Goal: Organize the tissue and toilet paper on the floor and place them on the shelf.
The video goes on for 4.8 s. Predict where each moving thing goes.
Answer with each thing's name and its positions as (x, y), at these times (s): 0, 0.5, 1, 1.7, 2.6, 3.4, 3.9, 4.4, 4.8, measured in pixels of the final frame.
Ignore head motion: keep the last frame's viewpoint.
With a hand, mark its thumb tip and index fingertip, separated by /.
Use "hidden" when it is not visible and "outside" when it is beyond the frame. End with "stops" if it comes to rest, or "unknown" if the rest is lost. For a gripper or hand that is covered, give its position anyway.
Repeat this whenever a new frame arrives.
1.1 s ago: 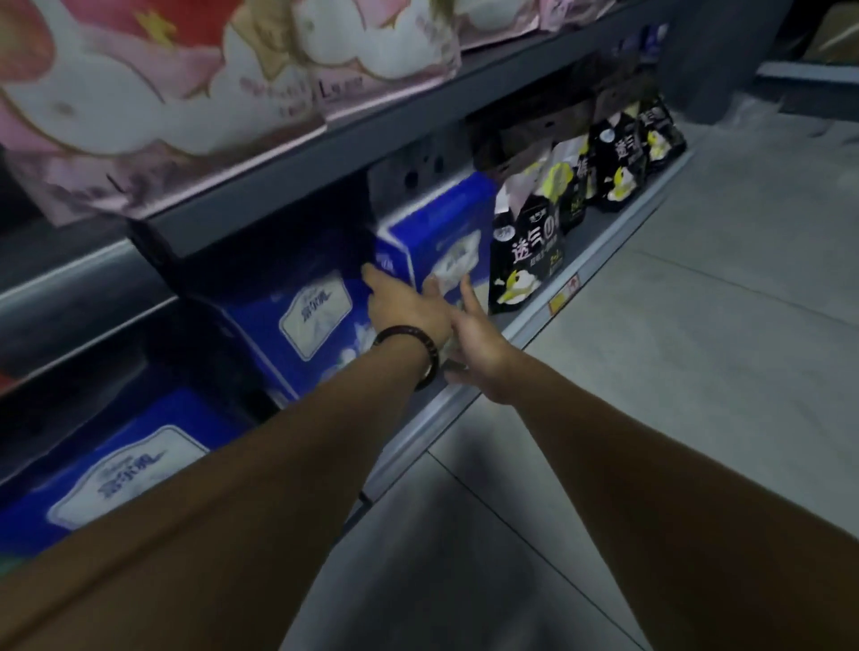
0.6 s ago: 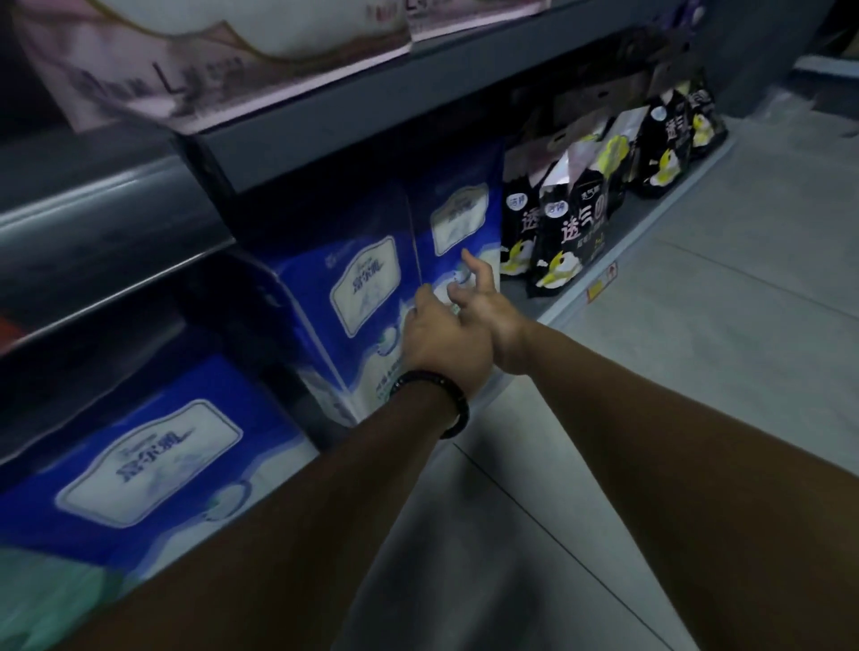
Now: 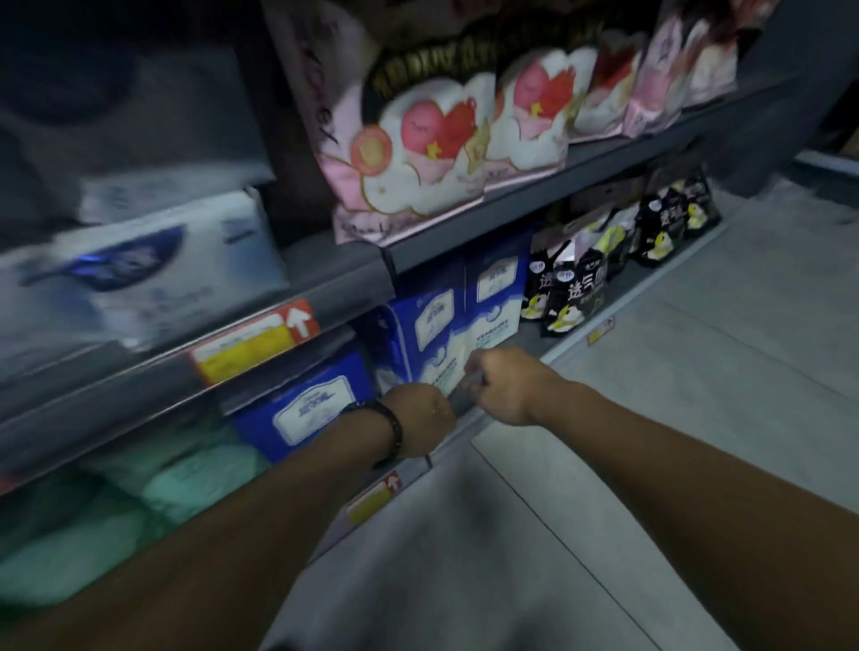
left hand: (446, 414)/(443, 419) outside unknown
right hand: (466, 380)/(471, 371) outside unknown

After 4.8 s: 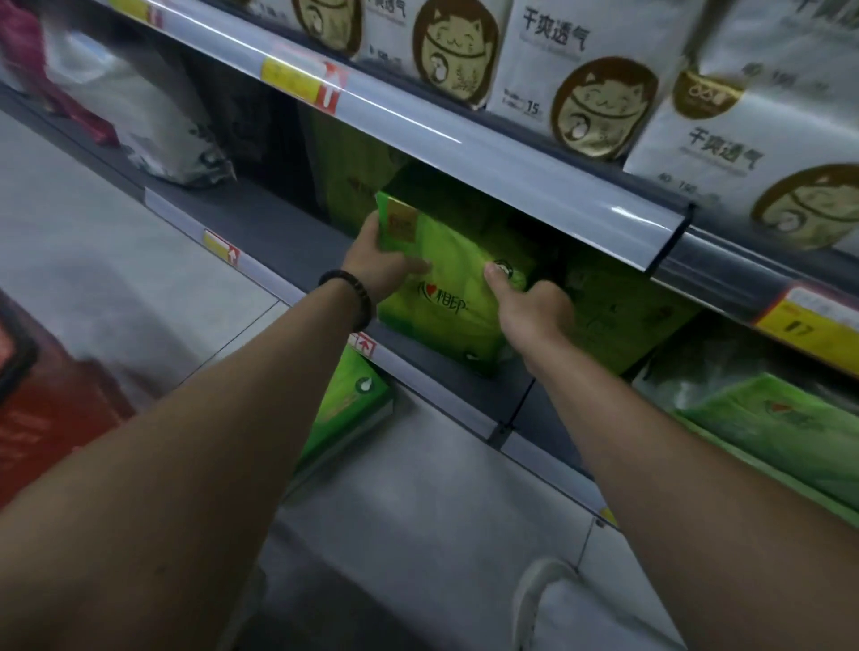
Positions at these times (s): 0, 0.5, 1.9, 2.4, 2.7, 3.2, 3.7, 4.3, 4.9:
green tissue multipack: (450, 279) (458, 282) (479, 282) stops
green tissue multipack: (342, 403) (342, 403) (278, 397) (221, 346) (241, 340) (212, 274) (299, 208) (321, 201) (289, 188)
left hand: (427, 270)/(403, 225) (445, 267)/(407, 227) (244, 402)/(222, 401) (198, 326)/(185, 320) (214, 330)/(203, 308) (185, 274)/(150, 244) (277, 195)/(251, 159) (316, 190)/(270, 158) (334, 287)/(331, 299)
right hand: (489, 258)/(508, 301) (504, 272)/(527, 302) (263, 438)/(272, 457) (263, 335)/(297, 349) (270, 354)/(321, 338) (245, 297)/(274, 294) (285, 248)/(344, 217) (266, 270)/(330, 238) (309, 304)/(348, 281)

